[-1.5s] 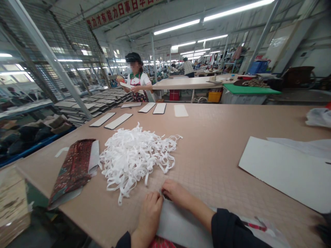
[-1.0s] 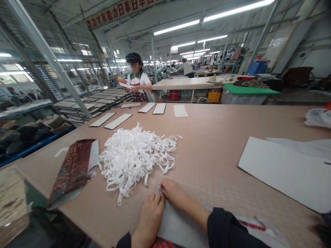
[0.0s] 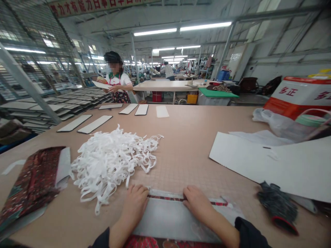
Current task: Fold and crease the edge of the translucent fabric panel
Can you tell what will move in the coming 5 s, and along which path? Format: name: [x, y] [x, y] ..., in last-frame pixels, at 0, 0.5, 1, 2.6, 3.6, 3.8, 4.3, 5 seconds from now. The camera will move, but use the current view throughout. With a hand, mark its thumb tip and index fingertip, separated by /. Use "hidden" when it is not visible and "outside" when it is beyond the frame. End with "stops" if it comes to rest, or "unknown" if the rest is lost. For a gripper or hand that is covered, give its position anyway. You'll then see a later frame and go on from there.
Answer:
translucent fabric panel with red pattern: [178, 218] [180, 229] hidden hidden hidden hidden hidden hidden
translucent fabric panel with red pattern: hidden [176, 204] [178, 218] [163, 209] [183, 211] stops
white tape strip: hidden hidden hidden hidden [191, 162] [179, 171] [172, 192] [168, 197]
left hand: [146, 197]/[151, 195] [160, 228]/[157, 231] [171, 247]/[171, 238] [147, 187]/[152, 180] [157, 171]/[162, 158] [177, 177]/[176, 174] [147, 188]/[145, 191] [141, 198]/[142, 201]
right hand: [187, 199]/[184, 199] [209, 212]/[199, 209] [188, 201]/[183, 201] [156, 166]/[151, 163] [197, 167]/[194, 168] [179, 178]/[178, 181] [199, 190]/[199, 195] [194, 198]/[194, 203]

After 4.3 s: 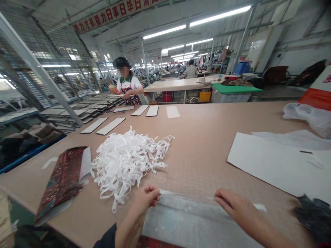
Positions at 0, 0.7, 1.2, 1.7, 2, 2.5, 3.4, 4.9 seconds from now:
translucent fabric panel with red pattern: [194, 223] [194, 223] [194, 223] [194, 223] [194, 223] [194, 223] [194, 223] [213, 225]
white tape strip: [186, 197] [181, 201] [183, 202] [187, 202] [191, 202] [195, 203] [195, 202] [198, 205]
left hand: [160, 190]/[157, 193] [154, 199]/[155, 202] [154, 198]/[156, 198] [158, 208]/[170, 200] [175, 205]/[181, 201] [190, 212]/[198, 205] [205, 210]/[215, 206] [187, 216]/[190, 210]
right hand: [217, 198]/[217, 204] [210, 205]/[211, 211] [210, 205]/[211, 210] [211, 204]/[211, 209] [211, 205]/[211, 208] [211, 204]/[211, 207] [240, 210]/[239, 211] [256, 232]/[236, 217]

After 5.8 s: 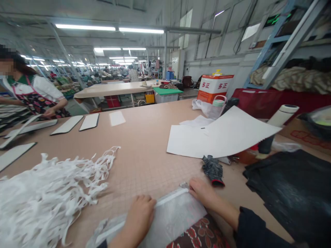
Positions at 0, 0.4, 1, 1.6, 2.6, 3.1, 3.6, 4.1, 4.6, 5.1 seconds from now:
translucent fabric panel with red pattern: [165, 219] [161, 218] [162, 217] [159, 217] [153, 223] [159, 227] [147, 242] [145, 244] [147, 242] [149, 238]
white tape strip: [155, 205] [148, 209] [149, 209] [147, 209] [143, 212] [111, 233] [101, 240] hidden hidden hidden
left hand: [151, 209]/[155, 208] [183, 191]/[182, 186] [181, 194]/[184, 189] [182, 195]/[184, 188] [174, 196]/[177, 197] [146, 216]/[150, 217] [134, 220]/[138, 219] [129, 222]/[133, 224] [118, 234]/[121, 237] [113, 242]/[115, 241]
right hand: [192, 190]/[192, 191] [190, 189]/[186, 183] [187, 185]/[187, 187] [188, 184]/[185, 183] [186, 194]/[179, 193] [186, 200]/[180, 199] [154, 211]/[153, 212] [143, 214]/[142, 217] [163, 214]/[161, 216] [135, 234]/[132, 235]

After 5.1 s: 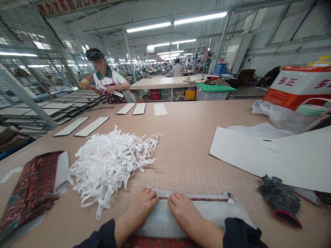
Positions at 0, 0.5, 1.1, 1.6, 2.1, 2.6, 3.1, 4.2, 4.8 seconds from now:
translucent fabric panel with red pattern: [189, 217] [195, 218] [186, 215] [188, 215] [179, 218] [181, 220] [178, 221] [178, 221] [180, 216]
left hand: [156, 202]/[157, 202] [151, 205]/[154, 204] [143, 206]/[148, 205] [143, 208]/[150, 204] [142, 206]/[148, 203] [140, 204]/[139, 195] [138, 204]/[142, 197] [140, 205]/[146, 199] [141, 199]/[148, 196]
right hand: [172, 207]/[170, 206] [158, 206]/[157, 206] [149, 205]/[147, 206] [153, 210]/[151, 205] [184, 202]/[180, 205] [157, 201]/[154, 202] [149, 193]/[144, 197] [147, 197]/[146, 201] [179, 199]/[176, 200]

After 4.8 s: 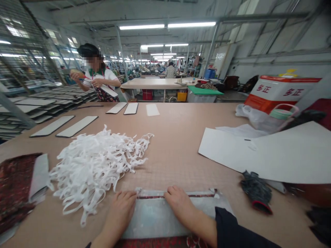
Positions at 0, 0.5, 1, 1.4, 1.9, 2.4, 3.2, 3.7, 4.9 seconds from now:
translucent fabric panel with red pattern: [171, 216] [176, 224] hidden hidden hidden hidden hidden hidden hidden
translucent fabric panel with red pattern: hidden [175, 202] [174, 213] [176, 216] [172, 213] [166, 205] [177, 220] stops
white tape strip: hidden hidden hidden hidden hidden hidden [187, 150] [203, 147] [187, 176]
small tangle of white strips: hidden hidden hidden hidden hidden [138, 154] [145, 154] [163, 153] [153, 153]
left hand: [132, 201]/[139, 197] [151, 213]/[153, 217] [167, 242]/[168, 236] [172, 209]/[173, 208] [147, 205]/[143, 209] [139, 206]/[141, 202] [127, 167]/[132, 166] [162, 163]/[165, 151] [178, 183]/[176, 184]
right hand: [169, 199]/[167, 200] [201, 220]/[196, 218] [186, 200]/[182, 200] [187, 210]/[182, 209] [190, 194]/[184, 197] [144, 182]/[141, 184] [214, 143]/[215, 144] [219, 143]/[219, 146] [186, 172]/[188, 175]

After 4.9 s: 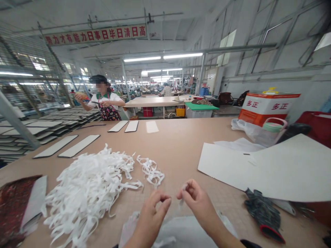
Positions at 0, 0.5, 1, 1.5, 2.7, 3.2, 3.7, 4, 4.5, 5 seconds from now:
white tape strip: [183, 195] [161, 219] [165, 229] [167, 223] [172, 221] [174, 221] [175, 219] [174, 217] stops
left hand: [173, 202]/[172, 204] [160, 215]/[158, 223] [129, 226]/[129, 232] [130, 226]/[132, 230] [134, 243]/[148, 225] [146, 239]/[157, 223] [171, 232]/[179, 219] [174, 232]/[180, 224] [182, 227]/[191, 217] [180, 229]/[190, 217]
right hand: [181, 190]/[184, 193] [165, 215]/[161, 215] [198, 221]/[197, 227] [198, 223]/[198, 226] [198, 218]/[198, 222] [199, 218]/[198, 223] [199, 218]/[198, 222] [213, 216]/[210, 218] [219, 217]/[214, 214] [226, 216]/[220, 212]

